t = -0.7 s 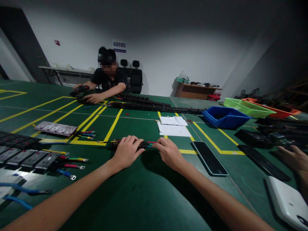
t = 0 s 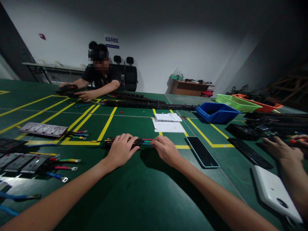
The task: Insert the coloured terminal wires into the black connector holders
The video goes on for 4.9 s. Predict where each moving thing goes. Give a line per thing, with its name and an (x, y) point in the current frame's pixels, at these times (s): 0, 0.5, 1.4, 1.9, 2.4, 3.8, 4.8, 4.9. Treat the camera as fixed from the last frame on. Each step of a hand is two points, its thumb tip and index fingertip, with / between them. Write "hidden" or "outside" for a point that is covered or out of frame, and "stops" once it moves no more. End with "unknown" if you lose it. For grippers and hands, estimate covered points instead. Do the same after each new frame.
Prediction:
right hand: (155, 145)/(151, 145) (160, 144)/(156, 141) (168, 136)/(171, 145) (164, 137)/(166, 144) (164, 136)/(163, 142) (157, 139)/(157, 139) (151, 139)/(145, 140) (152, 139)/(146, 140)

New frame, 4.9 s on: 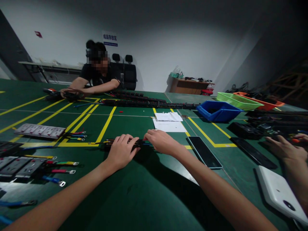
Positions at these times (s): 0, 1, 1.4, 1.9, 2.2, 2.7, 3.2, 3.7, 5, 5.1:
right hand: (153, 140)/(146, 140) (143, 138)/(148, 141) (142, 138)/(147, 141) (153, 132)/(156, 137) (154, 137)/(152, 141) (152, 138)/(149, 142) (161, 141)/(156, 142) (161, 140)/(154, 141) stops

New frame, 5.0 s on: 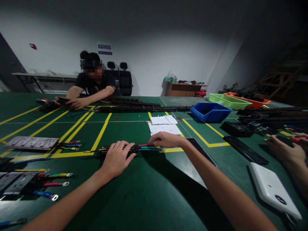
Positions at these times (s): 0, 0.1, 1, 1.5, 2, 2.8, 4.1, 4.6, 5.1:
right hand: (155, 144)/(149, 145) (155, 144)/(149, 144) (155, 146)/(149, 141) (154, 145)/(149, 147) (150, 146)/(145, 148) (151, 147)/(147, 145) (158, 146)/(155, 144) (160, 147)/(157, 149) (160, 147)/(159, 150)

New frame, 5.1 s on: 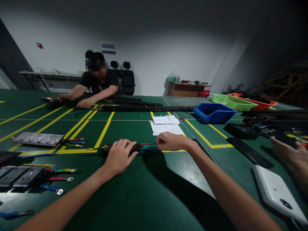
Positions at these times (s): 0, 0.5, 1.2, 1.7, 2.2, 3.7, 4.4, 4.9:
right hand: (162, 147)/(161, 149) (158, 150)/(153, 148) (151, 146)/(145, 148) (155, 146)/(150, 146) (153, 144)/(150, 146) (146, 145)/(142, 144) (148, 145)/(143, 146) (145, 143)/(146, 148)

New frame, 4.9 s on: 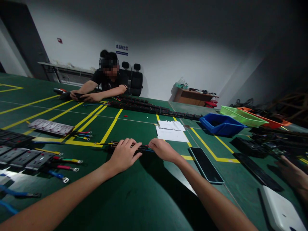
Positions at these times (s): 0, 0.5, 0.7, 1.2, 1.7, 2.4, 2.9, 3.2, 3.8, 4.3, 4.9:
right hand: (150, 144)/(150, 149) (151, 146)/(148, 148) (151, 145)/(150, 148) (149, 144)/(152, 150) (153, 144)/(155, 150) (157, 145)/(155, 148) (154, 146)/(152, 149) (153, 148)/(152, 152) (152, 149)/(153, 151) (161, 141)/(159, 148) (163, 144)/(165, 152)

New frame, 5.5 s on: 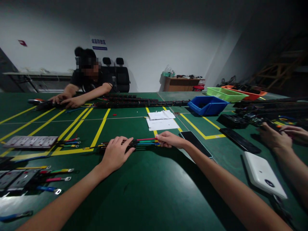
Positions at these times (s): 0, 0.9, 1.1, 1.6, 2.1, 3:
right hand: (155, 136)/(160, 144) (158, 142)/(160, 148) (157, 140)/(160, 146) (158, 136)/(162, 143) stops

